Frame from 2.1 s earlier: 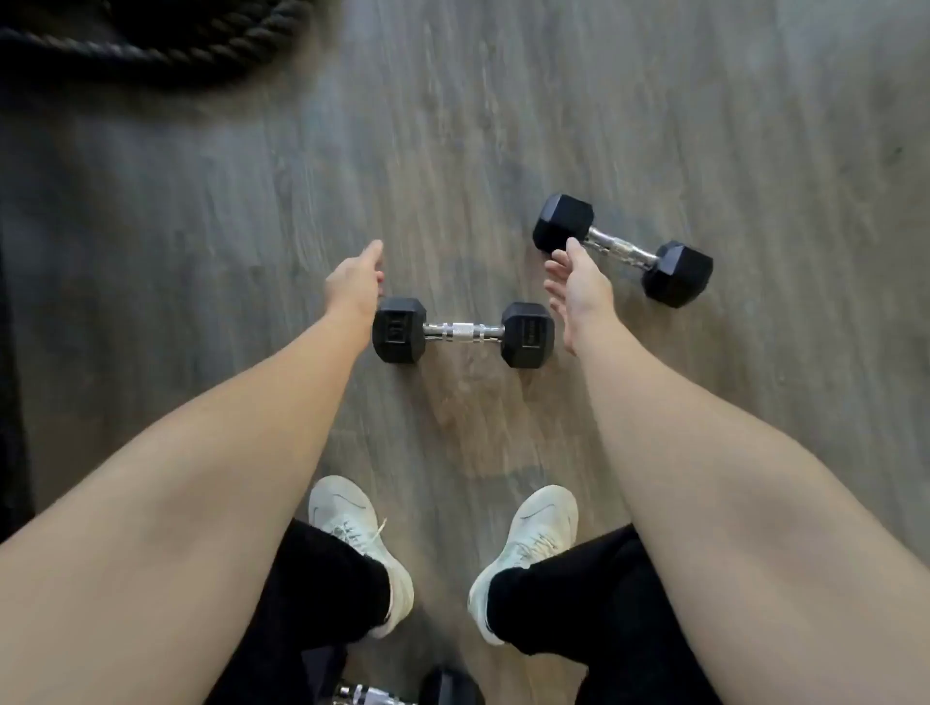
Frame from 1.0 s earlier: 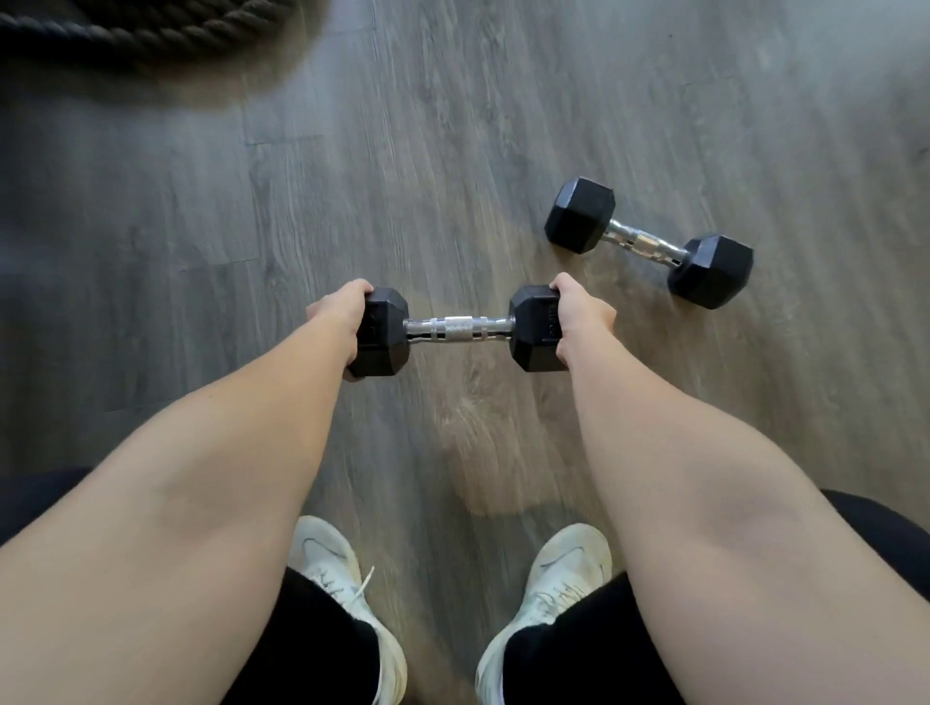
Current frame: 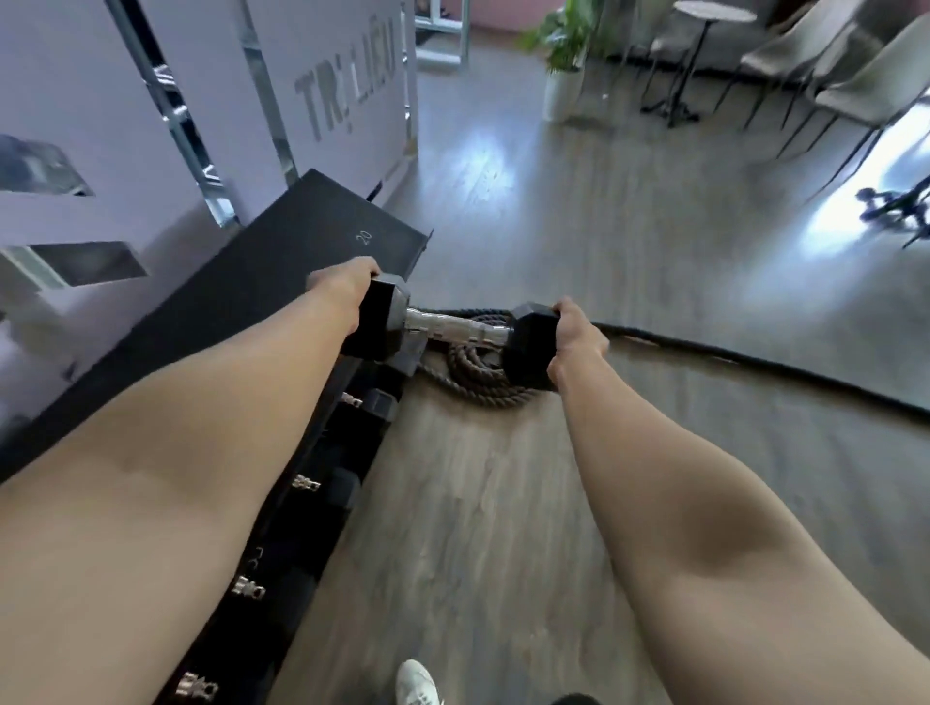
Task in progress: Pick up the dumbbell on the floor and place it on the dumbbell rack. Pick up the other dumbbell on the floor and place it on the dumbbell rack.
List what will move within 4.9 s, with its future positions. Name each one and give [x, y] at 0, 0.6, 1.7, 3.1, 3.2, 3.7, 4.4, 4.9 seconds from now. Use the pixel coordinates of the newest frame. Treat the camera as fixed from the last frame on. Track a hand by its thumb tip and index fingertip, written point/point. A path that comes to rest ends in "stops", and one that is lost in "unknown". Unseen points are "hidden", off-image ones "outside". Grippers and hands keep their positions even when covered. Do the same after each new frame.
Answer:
black hex dumbbell with chrome handle: [456, 329] [285, 325] [267, 353] [279, 360] stops
left hand: [375, 266]/[349, 279] [207, 278]/[191, 300] [215, 304]/[196, 321] [540, 291]/[533, 235] [594, 333]/[591, 272] [797, 518]/[772, 463] [677, 535]/[644, 521] [654, 553]/[624, 550]
right hand: [541, 301]/[548, 321] [354, 289]/[367, 310] [313, 318]/[306, 319] [582, 316]/[617, 269] [639, 356]/[683, 313] [870, 539]/[901, 537] [740, 597]/[738, 607] [701, 605]/[700, 620]

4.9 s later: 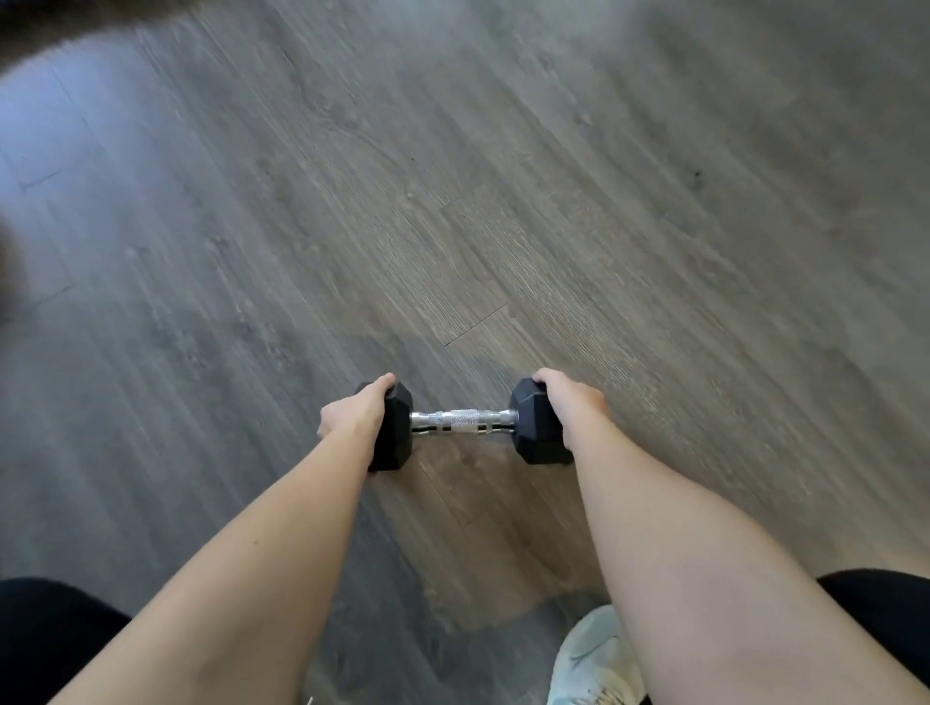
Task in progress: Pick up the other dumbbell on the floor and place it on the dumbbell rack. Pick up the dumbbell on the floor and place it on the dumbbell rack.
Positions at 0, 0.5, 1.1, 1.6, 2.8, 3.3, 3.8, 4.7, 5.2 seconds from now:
black hex dumbbell with chrome handle: [464, 422] [447, 403] hidden hidden hidden hidden hidden hidden hidden
left hand: [400, 374]/[361, 412] [355, 333]/[320, 363] unknown
right hand: [532, 377]/[547, 398] [531, 342]/[547, 367] unknown

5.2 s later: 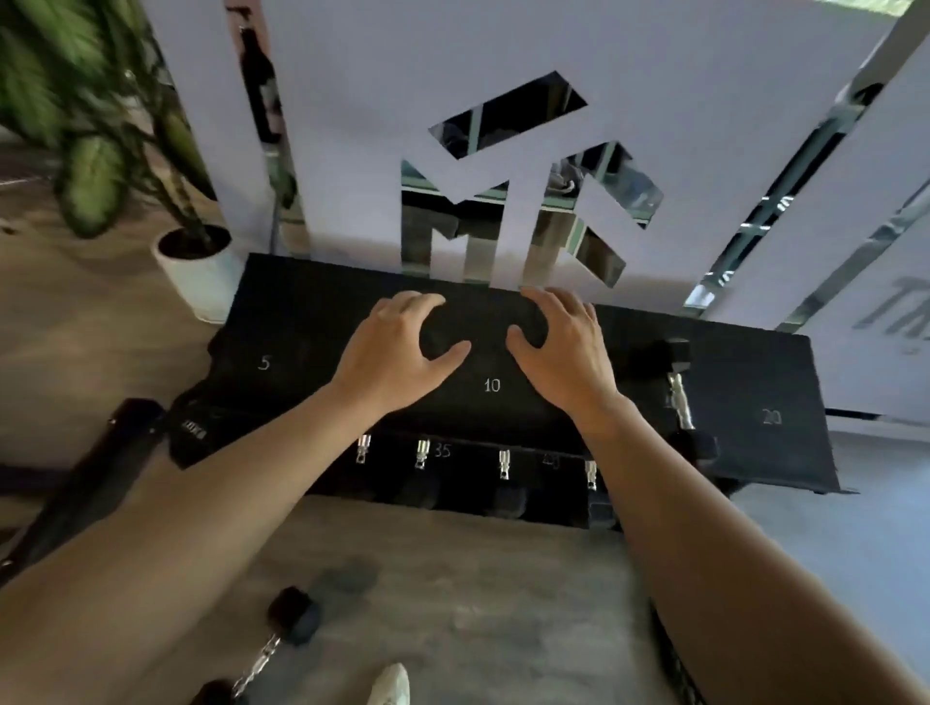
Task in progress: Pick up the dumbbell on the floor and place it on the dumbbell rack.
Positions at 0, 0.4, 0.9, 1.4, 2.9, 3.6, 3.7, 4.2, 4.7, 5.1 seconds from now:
large black hex dumbbell with chrome handle: [259, 663] [259, 663] [259, 663] [259, 663] [259, 663] [256, 658] [256, 658] [252, 656] [247, 618] [262, 548]
left hand: [466, 343]/[439, 298] [143, 639]/[101, 597] outside outside [239, 590]/[256, 579] [310, 630]/[318, 613] [310, 629]/[313, 620] [305, 624]/[294, 619] [300, 576]/[288, 573] [302, 498]/[284, 496]
right hand: [512, 326]/[525, 289] [245, 564]/[260, 508] outside [96, 580]/[85, 585] outside outside outside outside [236, 685]/[238, 686] [267, 605]/[279, 603]

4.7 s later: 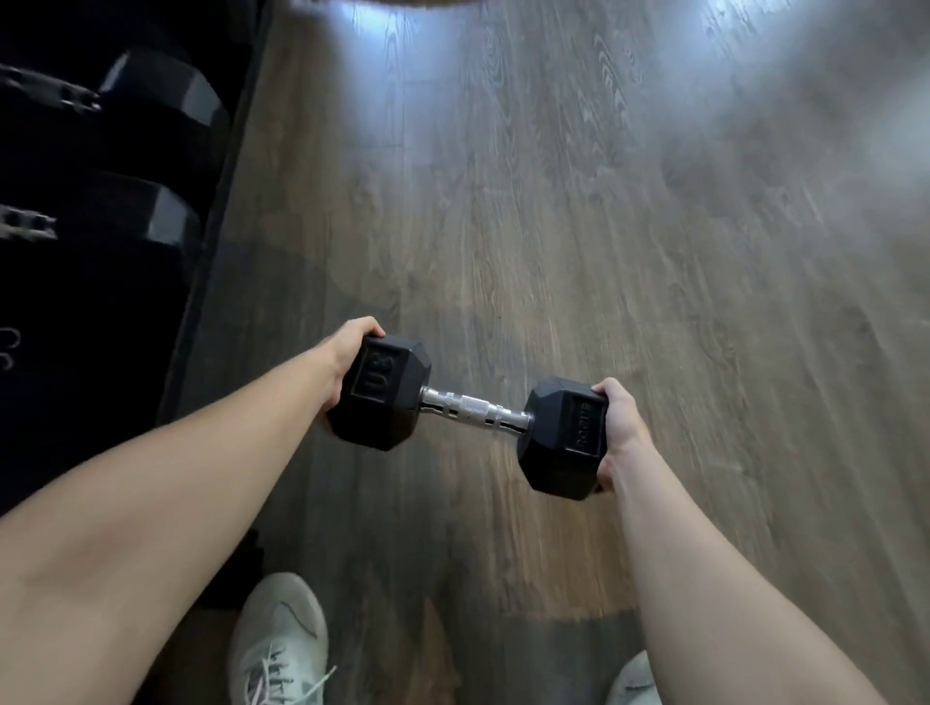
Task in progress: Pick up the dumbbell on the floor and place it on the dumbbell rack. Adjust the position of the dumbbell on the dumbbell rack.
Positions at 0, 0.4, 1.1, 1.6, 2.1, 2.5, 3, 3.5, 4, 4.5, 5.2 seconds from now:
large black hex dumbbell with chrome handle: [474, 411] [313, 359] [3, 367] outside outside outside outside outside outside outside outside
left hand: [383, 331]/[378, 354] [137, 261]/[115, 304] outside outside outside outside outside outside outside outside outside
right hand: [580, 385]/[575, 398] [450, 307]/[440, 325] [158, 253]/[178, 300] [170, 278]/[166, 263] [114, 348]/[116, 324] [76, 345]/[52, 329] [13, 328]/[33, 337] [9, 354]/[43, 367] [15, 367]/[56, 380] [32, 371]/[44, 389] [164, 128]/[167, 148]

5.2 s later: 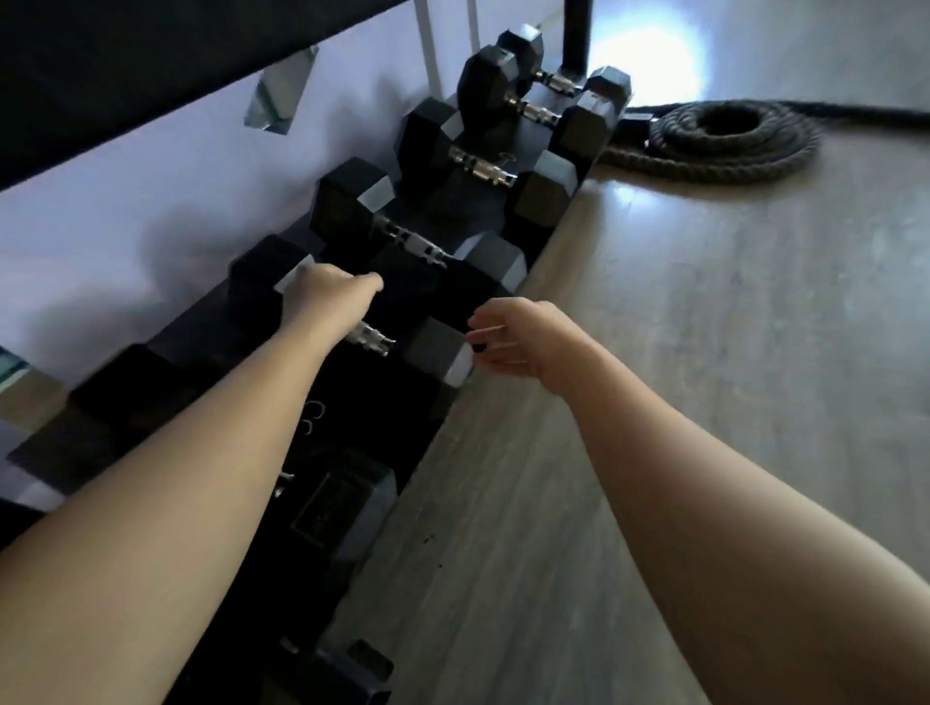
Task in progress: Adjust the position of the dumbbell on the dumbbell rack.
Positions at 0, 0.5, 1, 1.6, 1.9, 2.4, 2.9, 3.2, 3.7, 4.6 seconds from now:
left hand: [393, 277]/[382, 300] outside unknown
right hand: [492, 316]/[484, 327] outside unknown

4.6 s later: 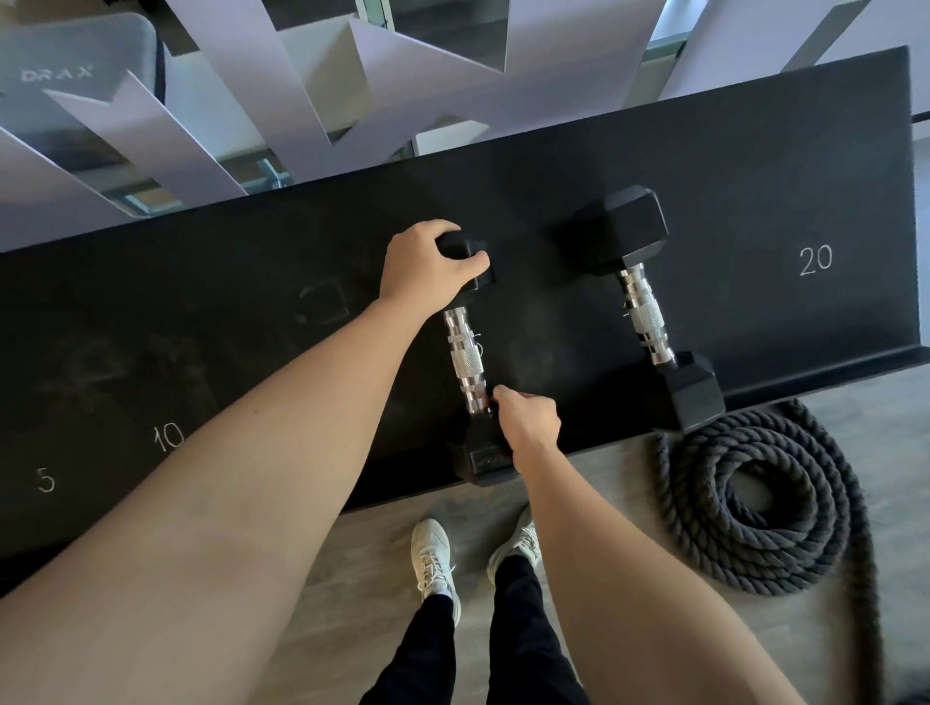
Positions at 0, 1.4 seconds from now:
left hand: [483, 252]/[459, 230] [683, 229]/[643, 178]
right hand: [496, 392]/[490, 407] [690, 347]/[679, 355]

